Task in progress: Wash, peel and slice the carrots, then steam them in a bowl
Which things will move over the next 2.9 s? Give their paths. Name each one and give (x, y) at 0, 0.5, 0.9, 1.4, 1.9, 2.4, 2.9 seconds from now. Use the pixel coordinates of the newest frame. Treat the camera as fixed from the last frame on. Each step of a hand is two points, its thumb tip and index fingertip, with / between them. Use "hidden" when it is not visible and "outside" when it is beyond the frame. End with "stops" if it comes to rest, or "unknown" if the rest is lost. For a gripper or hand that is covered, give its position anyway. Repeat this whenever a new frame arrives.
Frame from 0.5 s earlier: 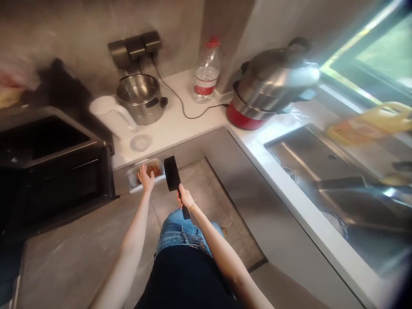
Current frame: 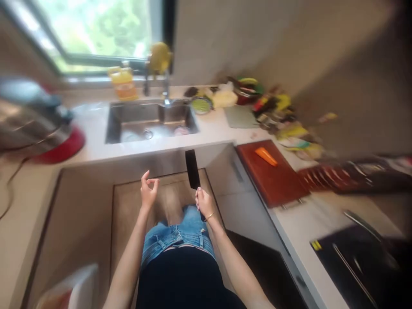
black cleaver: (193, 174) (252, 176) (291, 177) (288, 177) (281, 177) (283, 175) (285, 181)
peeled carrot: (268, 155) (268, 155) (268, 155) (272, 158) (275, 156) (272, 157) (276, 164)
peeled carrot: (265, 158) (265, 158) (265, 158) (270, 158) (272, 155) (277, 156) (277, 156)
left hand: (157, 181)/(148, 172) (258, 164)/(259, 157) (269, 156)/(275, 153) (269, 159)/(277, 157) (272, 159)/(278, 160) (274, 152)/(270, 143) (278, 161)/(277, 150)

